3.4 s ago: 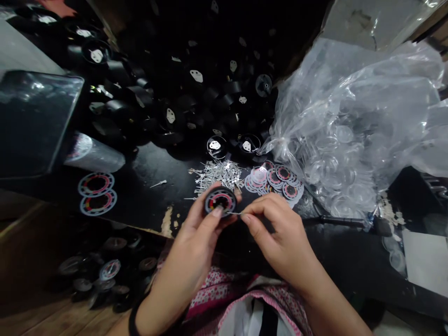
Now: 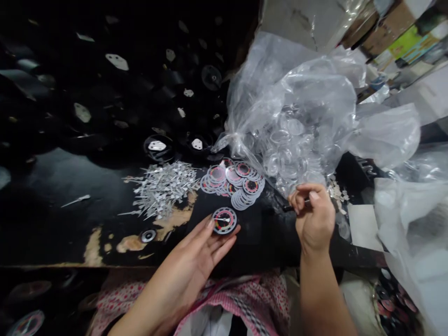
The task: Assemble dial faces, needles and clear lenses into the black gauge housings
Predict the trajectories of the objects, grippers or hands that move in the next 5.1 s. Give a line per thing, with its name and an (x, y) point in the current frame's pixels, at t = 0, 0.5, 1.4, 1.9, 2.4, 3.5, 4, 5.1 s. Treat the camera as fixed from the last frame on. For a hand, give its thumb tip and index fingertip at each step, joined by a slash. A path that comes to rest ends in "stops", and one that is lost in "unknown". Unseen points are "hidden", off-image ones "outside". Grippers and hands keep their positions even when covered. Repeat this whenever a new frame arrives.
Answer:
black gauge housing with dial face: (224, 221) (212, 215) (208, 217) (196, 210) (202, 228) (161, 265) (144, 251) (154, 291)
white gauge needle: (223, 220) (213, 216) (209, 218) hidden hidden hidden hidden hidden
clear round lens: hidden hidden hidden (196, 207) (201, 231) (147, 271) (123, 260) hidden
left hand: (215, 218)/(223, 216) (208, 214)/(209, 200) (198, 215)/(201, 206) (194, 204)/(202, 194) (212, 228)/(213, 206) (120, 218)/(160, 247) (94, 198)/(142, 230) (126, 259)/(155, 283)
right hand: (308, 193)/(298, 192) (234, 218)/(227, 216) (252, 144)/(253, 133) (207, 207)/(192, 190) (211, 192)/(208, 218) (144, 278)/(172, 269) (112, 291)/(168, 247) (146, 310)/(169, 299)

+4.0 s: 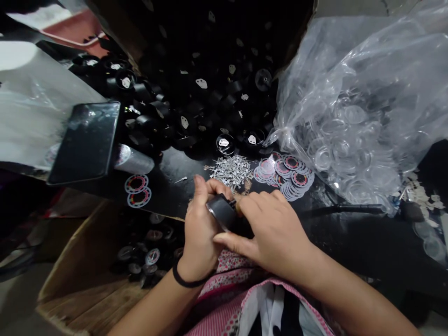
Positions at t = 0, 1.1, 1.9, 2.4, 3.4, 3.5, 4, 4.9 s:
black gauge housing with dial face: (225, 214) (234, 242) hidden hidden hidden hidden hidden hidden
black gauge housing: (225, 144) (225, 144) (226, 144) (214, 163) (244, 203) (242, 203) (249, 207) (250, 204)
ring-shaped dial face with red markings: hidden hidden hidden hidden (292, 177) (289, 175) (274, 191) (254, 206)
left hand: (200, 174)/(224, 199) (221, 214)/(233, 237) (221, 144)/(214, 142) (218, 168)/(216, 166) (236, 193)/(246, 192) (235, 193)/(245, 191) (231, 192)/(248, 192) (247, 203)/(251, 191)
right hand: (213, 233)/(237, 216) (229, 254)/(241, 253) (255, 236)/(261, 242) (291, 181)/(288, 166) (287, 174)/(288, 173) (286, 172)/(285, 175) (282, 181)/(277, 176) (255, 196)/(261, 199)

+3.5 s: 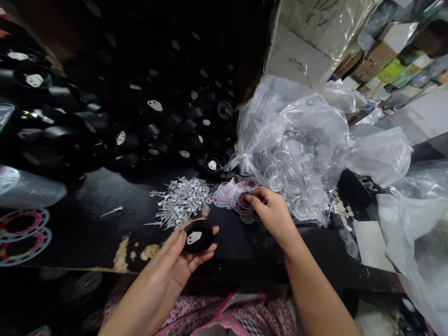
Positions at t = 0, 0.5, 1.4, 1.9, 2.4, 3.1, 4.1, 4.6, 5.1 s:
black gauge housing: (197, 236) (205, 241) (204, 236) (205, 241) (144, 231) (160, 225) (183, 229) (207, 227) (201, 236)
ring-shaped dial face with red markings: (249, 200) (233, 218) (210, 239) (206, 244) (149, 230) (167, 225) (184, 230) (211, 231) (204, 243)
white gauge needle: hidden hidden hidden hidden hidden hidden hidden (209, 233) (204, 244)
left hand: (189, 226)/(203, 221) (183, 226)/(205, 222) (203, 236)/(208, 220) (212, 244)/(212, 226) (154, 228)/(159, 219) (167, 222)/(174, 214) (182, 226)/(185, 209) (210, 231)/(210, 219) (213, 240)/(206, 230)
right hand: (246, 197)/(245, 200) (240, 208)/(237, 202) (212, 226)/(218, 230) (211, 234)/(219, 231) (190, 221)/(192, 222) (196, 220)/(196, 222) (213, 230)/(215, 237) (219, 232)/(218, 241) (218, 241)/(219, 258)

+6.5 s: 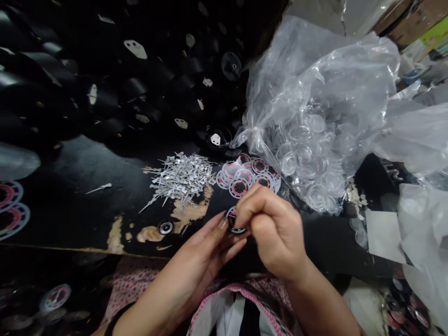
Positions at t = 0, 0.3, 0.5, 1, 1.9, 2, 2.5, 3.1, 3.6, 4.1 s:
black gauge housing: (237, 219) (237, 218) (238, 222) (233, 220) (223, 215) (218, 212) (237, 219) (236, 216) (234, 233) hidden
black pen-like pressing tool: (269, 231) (261, 227) (254, 222) (340, 218) (349, 227) stops
ring-shaped dial face with red markings: (237, 220) (237, 219) (238, 222) (233, 220) (223, 216) (221, 216) (237, 221) (236, 217) hidden hidden
white gauge needle: (225, 220) (232, 221) (238, 222) (232, 219) (235, 220) (235, 220) (237, 221) hidden hidden hidden
clear round lens: hidden hidden hidden hidden hidden hidden (308, 169) (238, 216) (233, 236) hidden
left hand: (230, 218)/(236, 209) (234, 221)/(235, 212) (233, 219)/(237, 213) (221, 213)/(229, 208) (213, 216)/(218, 204) (217, 216)/(216, 200) (233, 218)/(228, 205) (225, 207)/(234, 200) (246, 235)/(242, 210) unknown
right hand: (260, 218)/(254, 244) (247, 224)/(247, 247) (282, 221)/(283, 255) (357, 220)/(351, 220) (237, 214)/(234, 220) (235, 214)/(234, 221) (308, 168)/(302, 162) (251, 213)/(237, 193) (246, 196)/(239, 221) (216, 219)/(215, 229)

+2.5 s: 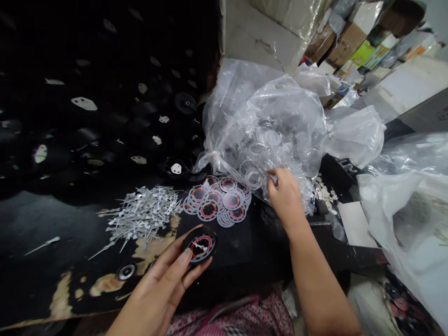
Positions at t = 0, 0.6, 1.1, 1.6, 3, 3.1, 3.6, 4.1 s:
black gauge housing: (200, 245) (196, 244) (192, 262) hidden hidden hidden hidden hidden
black gauge housing: (177, 169) (177, 169) (177, 169) (177, 169) (158, 250) (151, 253) (182, 240) (185, 249)
ring-shaped dial face with red markings: hidden hidden hidden hidden (190, 242) (185, 242) (177, 244) (184, 252)
clear round lens: (271, 179) (196, 243) (191, 266) hidden hidden hidden hidden hidden
left hand: (191, 247)/(193, 233) (183, 236)/(197, 226) (207, 260)/(204, 234) unknown
right hand: (270, 178)/(265, 174) (209, 236)/(193, 220) (197, 221)/(199, 248) (170, 252)/(173, 263) (190, 238)/(178, 227) (182, 246)/(184, 229) (189, 235)/(177, 231) (191, 238)/(186, 241)

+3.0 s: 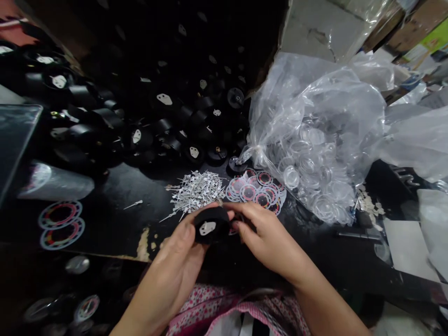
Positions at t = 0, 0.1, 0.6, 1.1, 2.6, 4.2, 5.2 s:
black gauge housing: (211, 226) (205, 227) (226, 221) (229, 230) (172, 222) (211, 227) (247, 229)
black pen-like pressing tool: (358, 235) (358, 235) (358, 235) (358, 235) (358, 235) (363, 237) (274, 244)
ring-shaped dial face with red markings: (234, 225) (231, 224) (229, 224) (232, 233) (172, 223) (211, 228) (247, 229)
white gauge needle: hidden hidden hidden hidden hidden (213, 227) (247, 229)
left hand: (188, 216)/(208, 207) (186, 217)/(206, 207) (216, 221)/(221, 209) (226, 228)/(232, 214) (173, 220)/(180, 212) (210, 230)/(214, 222) (243, 226)/(245, 221)
right hand: (235, 222)/(225, 209) (229, 227)/(230, 212) (238, 218)/(229, 213) (238, 221)/(235, 223) (199, 223)/(206, 219) (361, 229)/(353, 228) (255, 243)/(257, 261)

